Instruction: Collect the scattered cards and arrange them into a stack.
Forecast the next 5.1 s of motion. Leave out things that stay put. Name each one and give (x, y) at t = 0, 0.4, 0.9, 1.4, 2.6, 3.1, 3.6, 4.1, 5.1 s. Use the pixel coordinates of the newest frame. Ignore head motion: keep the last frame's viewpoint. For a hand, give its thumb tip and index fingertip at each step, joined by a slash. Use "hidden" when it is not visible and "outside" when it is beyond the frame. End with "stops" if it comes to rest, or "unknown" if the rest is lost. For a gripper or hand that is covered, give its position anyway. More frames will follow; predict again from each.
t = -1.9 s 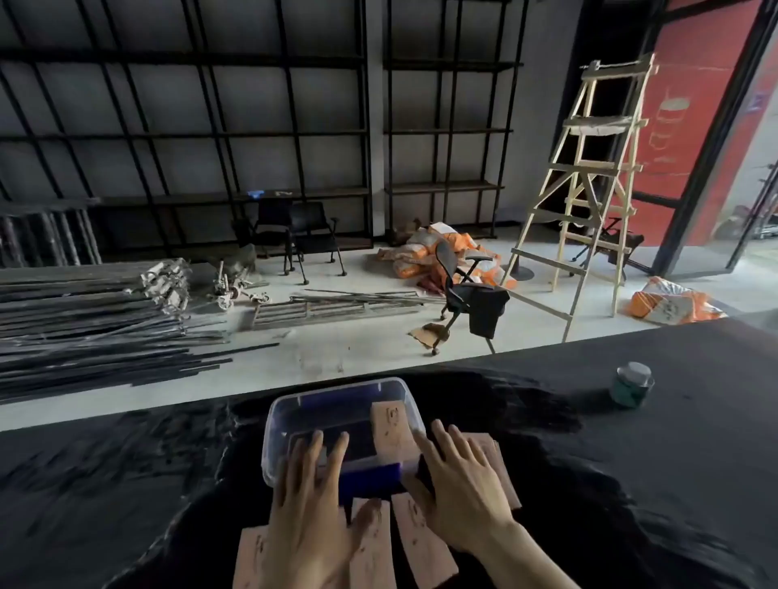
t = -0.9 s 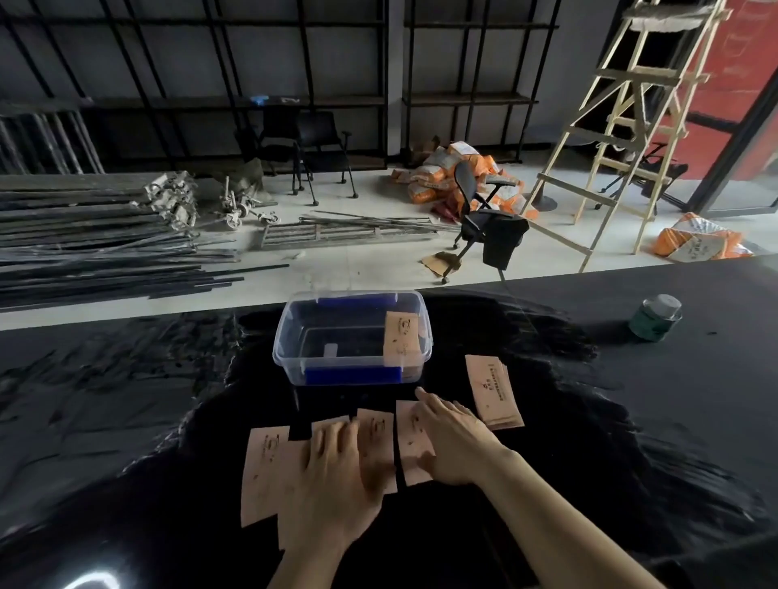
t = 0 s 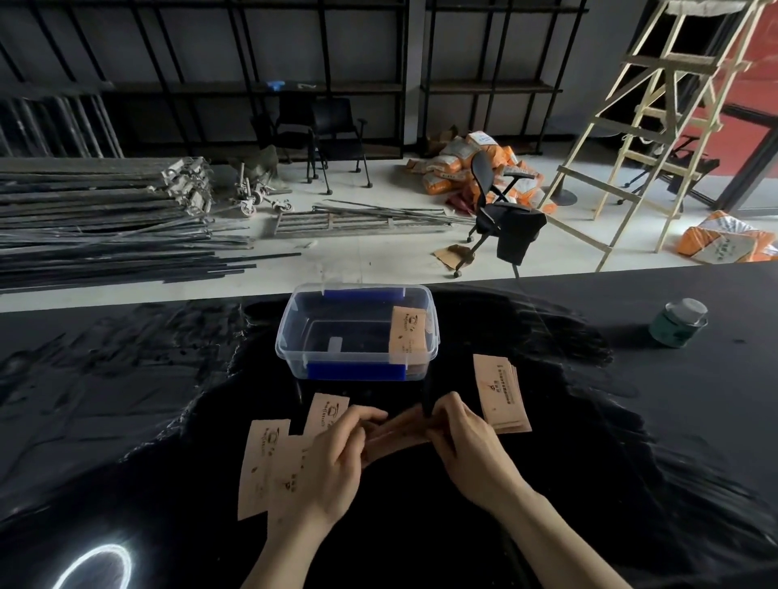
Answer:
brown printed card: (401, 441) (398, 445) (381, 445) (381, 441) (362, 441) (355, 438) (339, 440) (370, 431) hidden
brown printed card: (325, 417) (325, 417) (338, 423) (361, 421) hidden hidden hidden hidden hidden
brown printed card: (288, 482) (288, 482) (288, 482) hidden (292, 421) hidden hidden hidden hidden
brown printed card: (259, 468) (259, 468) (259, 468) (259, 468) (259, 468) (259, 468) (291, 419) hidden hidden
left hand: (364, 423)/(386, 419) (393, 429)/(392, 413) (331, 443)/(320, 387) (348, 427)/(363, 392) (288, 435)/(291, 395) (331, 406)/(335, 385) (278, 427)/(292, 395) (373, 447)/(384, 407) (497, 385)/(457, 368)
right hand: (431, 431)/(436, 421) (413, 441)/(398, 411) (411, 437)/(399, 414) (405, 433)/(397, 381) (391, 430)/(385, 419) (378, 430)/(368, 407) (365, 432)/(357, 413) (386, 437)/(379, 408) (515, 384)/(532, 376)

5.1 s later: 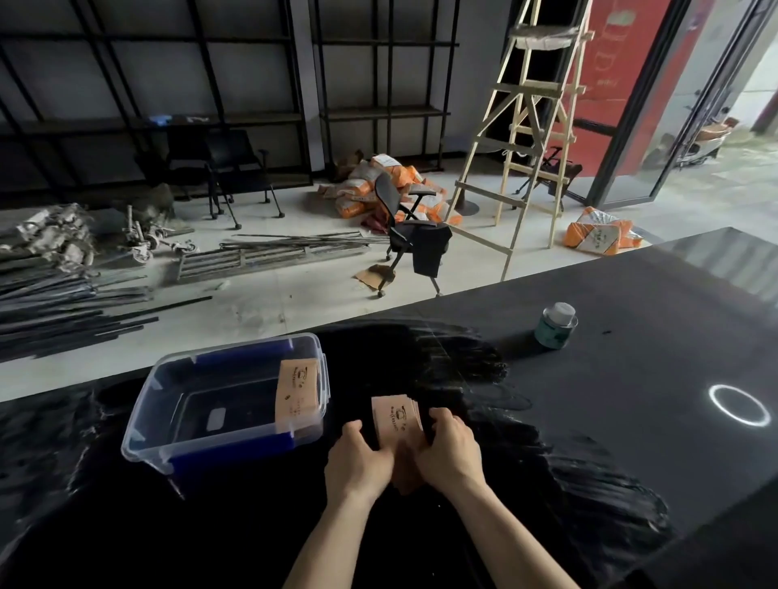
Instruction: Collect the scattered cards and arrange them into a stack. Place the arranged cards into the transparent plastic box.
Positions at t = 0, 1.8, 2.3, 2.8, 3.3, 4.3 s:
stack of brown cards: (400, 437) hidden hidden (262, 498) (241, 532) (235, 532)

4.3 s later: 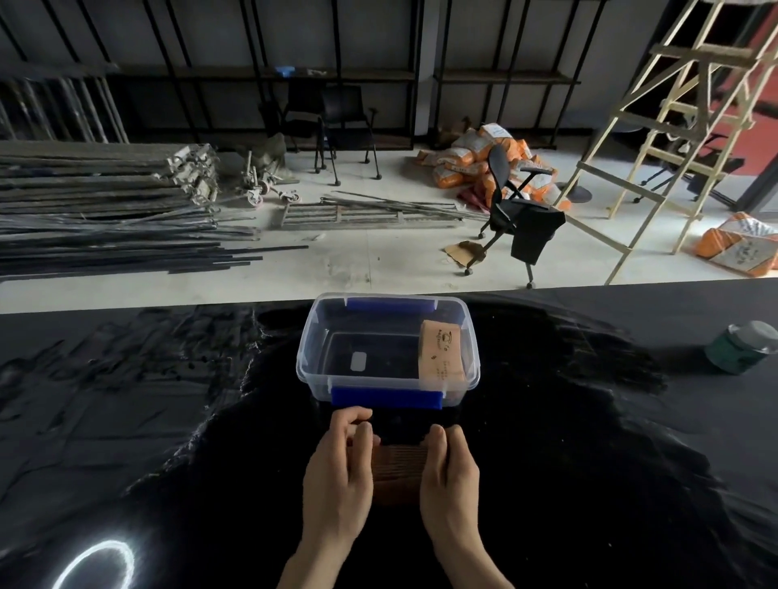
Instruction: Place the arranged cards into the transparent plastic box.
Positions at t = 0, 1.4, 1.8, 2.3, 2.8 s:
stack of brown cards: (396, 472) (372, 358) (385, 377) (398, 386) (402, 386)
left hand: (369, 420)/(374, 414) (382, 354)/(358, 353) (390, 376)/(361, 369) (408, 381)/(362, 373) (405, 377)/(379, 371)
right hand: (437, 429)/(425, 451) (484, 376)/(494, 337) (497, 407)/(507, 369) (489, 407)/(506, 371) (488, 407)/(506, 374)

